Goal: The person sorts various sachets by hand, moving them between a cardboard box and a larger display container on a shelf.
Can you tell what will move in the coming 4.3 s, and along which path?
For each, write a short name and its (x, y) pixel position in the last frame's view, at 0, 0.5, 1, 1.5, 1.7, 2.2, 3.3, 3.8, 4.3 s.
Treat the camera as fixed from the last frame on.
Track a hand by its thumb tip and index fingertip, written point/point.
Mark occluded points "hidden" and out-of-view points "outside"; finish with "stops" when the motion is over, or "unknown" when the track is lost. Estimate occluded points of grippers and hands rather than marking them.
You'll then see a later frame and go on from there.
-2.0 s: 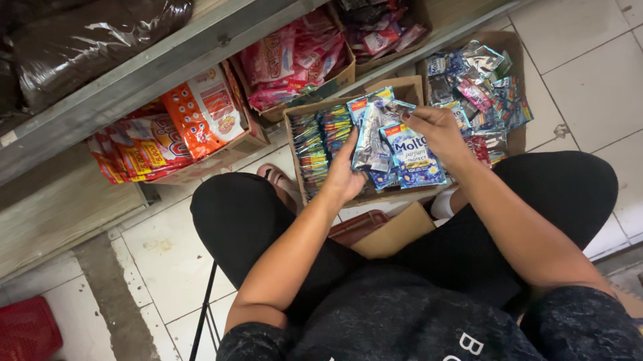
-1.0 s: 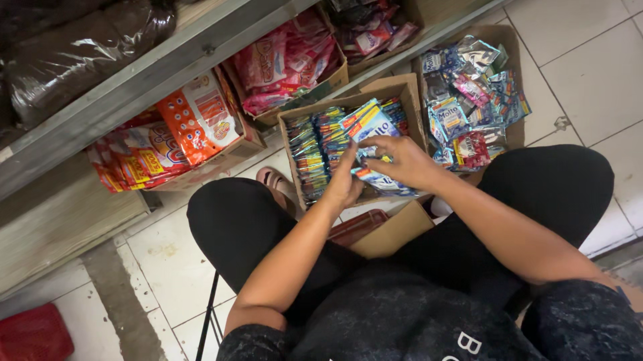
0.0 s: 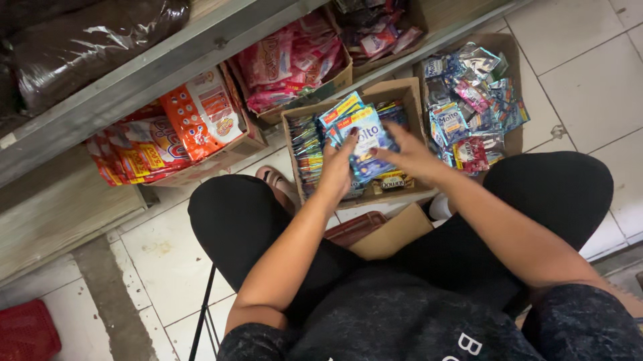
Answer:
stack of blue Molto sachets: (360, 138) (361, 157) (366, 169) (371, 168) (363, 162) (369, 168) (391, 145) (388, 155) (381, 185)
left hand: (355, 136)/(355, 128) (348, 136)/(338, 122) (341, 132)/(345, 130) (356, 139)/(359, 130) (337, 127)/(345, 117) (349, 127)/(355, 125) (378, 149)/(380, 144) (376, 157)/(375, 147) (375, 188)/(370, 182)
right hand: (373, 152)/(380, 124) (370, 175)/(360, 161) (369, 181)/(359, 163) (369, 171)/(363, 164) (369, 179)/(360, 162) (368, 176)/(363, 163) (391, 168)/(388, 159) (390, 163)/(393, 139) (387, 198)/(381, 170)

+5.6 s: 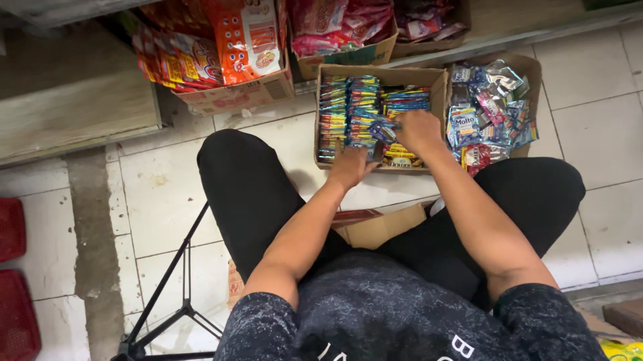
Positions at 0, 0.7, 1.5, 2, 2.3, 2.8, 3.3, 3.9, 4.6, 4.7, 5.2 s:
stack of blue Molto sachets: (382, 134) (367, 149) (365, 154) (365, 156) hidden hidden hidden hidden hidden hidden hidden
left hand: (377, 165)/(366, 152) (370, 178)/(362, 166) (367, 170)/(362, 150) (370, 174)/(360, 138) (366, 174)/(358, 141) (365, 177)/(363, 139) (369, 183)/(363, 140) (382, 171)/(374, 140) (383, 173)/(377, 141) (385, 172)/(381, 139) (390, 170)/(386, 139)
right hand: (400, 132)/(395, 124) (377, 150)/(376, 148) (377, 153)/(374, 146) (365, 150)/(377, 128) (368, 160)/(377, 137) (373, 180)/(383, 154) (373, 180)/(381, 150) (447, 168)/(469, 156) (443, 158)/(464, 128) (439, 158)/(460, 128) (433, 145)/(444, 139)

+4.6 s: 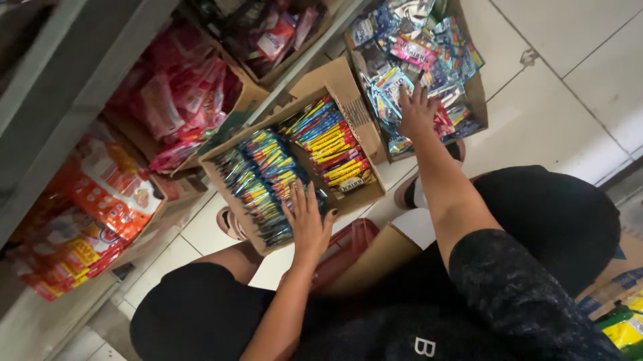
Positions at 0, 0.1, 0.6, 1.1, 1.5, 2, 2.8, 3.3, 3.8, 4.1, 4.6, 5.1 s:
small bunch of blue Molto sachets: (392, 90) (392, 90) (385, 97) (391, 94) (333, 119) (294, 162) (312, 166) (303, 173) (300, 183) (308, 191) (328, 182) (335, 187)
bright turquoise sachet: hidden hidden hidden (398, 94) (370, 110) (354, 148) (345, 143) (323, 130) (316, 131) (325, 128) (357, 113) (425, 109)
yellow and black Downy sachet: hidden hidden hidden hidden hidden (290, 212) (306, 187) (293, 194) (309, 212) hidden hidden hidden
left hand: (333, 211)/(308, 184) (333, 211)/(309, 182) (336, 209)/(313, 181) (334, 212)/(314, 190) (330, 198)/(311, 176) (282, 192)/(284, 176) (315, 177)/(322, 170) (305, 182)/(309, 169) (293, 188)/(306, 173) (308, 186)/(310, 172) (318, 189)/(318, 176) (327, 194)/(325, 178)
right hand: (402, 125)/(404, 84) (398, 129)/(399, 88) (384, 117)/(392, 104) (394, 101)/(398, 85) (359, 142)/(351, 122) (335, 191)/(326, 170) (333, 190)/(322, 173) (314, 215)/(301, 195) (309, 238)/(293, 211) (319, 221)/(310, 191) (373, 136)/(375, 131) (347, 190)/(349, 152)

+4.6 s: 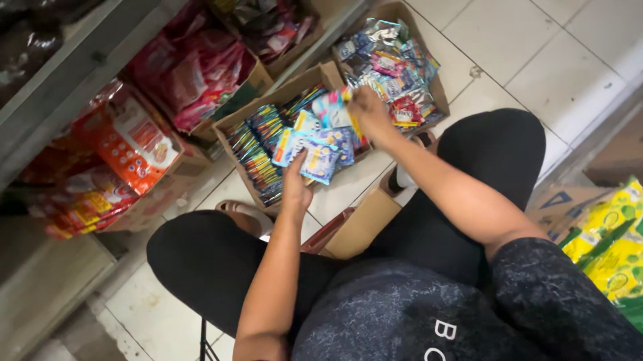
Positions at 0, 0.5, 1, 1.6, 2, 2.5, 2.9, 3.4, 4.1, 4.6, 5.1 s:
small bunch of blue Molto sachets: (313, 150) (319, 153) (335, 121) (325, 127) (364, 70) (387, 63) (370, 89) (293, 140) (251, 175) (249, 177) (254, 158)
bright turquoise sachet: (335, 108) (389, 101) stops
yellow and black Downy sachet: hidden hidden (311, 146) (329, 164) (366, 182) (338, 142) (329, 138) (333, 140) (338, 142) stops
left hand: (304, 153)/(304, 146) (313, 158)/(311, 148) (302, 155)/(304, 141) (310, 152)/(311, 145) (349, 172)/(353, 174) (323, 146)/(328, 141) (319, 138)/(319, 131) (287, 143)/(290, 135) (225, 163)/(215, 151) (209, 161)/(215, 159) (244, 160)/(246, 151)
right hand: (351, 105)/(352, 101) (331, 148)/(331, 120) (339, 125)/(337, 119) (335, 132)/(326, 116) (372, 83)/(363, 66) (394, 76)/(386, 56) (379, 100)/(374, 75) (303, 156)/(296, 138) (256, 182)/(245, 173) (251, 183)/(240, 172) (258, 164)/(250, 149)

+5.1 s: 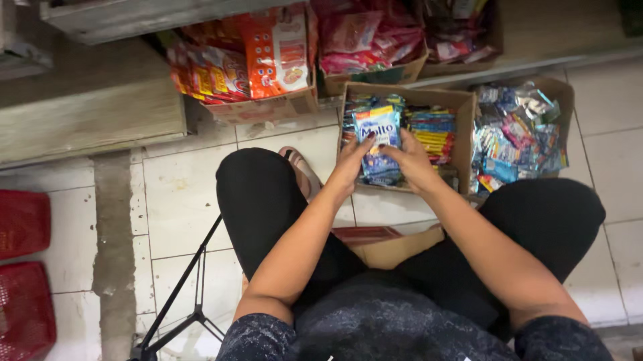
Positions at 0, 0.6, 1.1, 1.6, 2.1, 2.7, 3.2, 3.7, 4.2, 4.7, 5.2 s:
small bunch of blue Molto sachets: (379, 140) (393, 150) (393, 160) (408, 157) (406, 166) (398, 172) (380, 171) (373, 172) (373, 171) (380, 172) hidden
left hand: (370, 136)/(373, 130) (383, 153)/(385, 149) (390, 163)/(388, 156) (389, 175)/(387, 161) (387, 191)/(381, 178) (384, 192)/(376, 183) (384, 196)/(375, 184) (388, 199)/(378, 187) (388, 195)/(376, 185) (381, 176)/(375, 171) (385, 177)/(379, 168)
right hand: (382, 148)/(382, 131) (402, 150)/(409, 118) (399, 171)/(403, 162) (428, 158)/(425, 150) (426, 165)/(425, 162) (419, 172)/(420, 167) (394, 165)/(394, 163) (387, 174)/(387, 172) (385, 175)/(385, 175) (389, 176)/(386, 172) (447, 170)/(447, 168)

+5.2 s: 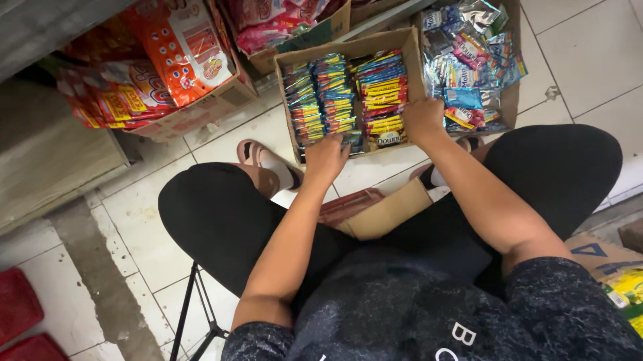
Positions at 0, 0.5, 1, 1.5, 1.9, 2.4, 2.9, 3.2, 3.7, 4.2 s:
yellow and black Downy sachet: (407, 125) (370, 132) (355, 129) (400, 119) (397, 123) (394, 129) hidden hidden hidden hidden
left hand: (349, 147)/(341, 139) (374, 157)/(365, 118) (351, 131)/(355, 123) (350, 138)/(348, 128) (347, 142)/(349, 135) (350, 144)/(354, 140) (371, 155)/(365, 140) (390, 161)/(376, 136) (391, 168)/(378, 137) (394, 160)/(382, 129)
right hand: (413, 118)/(413, 115) (379, 123)/(371, 108) (374, 133)/(369, 115) (412, 117)/(402, 111) (407, 125)/(406, 126) (406, 130)/(405, 130) (420, 119)/(415, 112) (413, 133)/(423, 100) (403, 139)/(415, 102) (442, 102)/(468, 93)

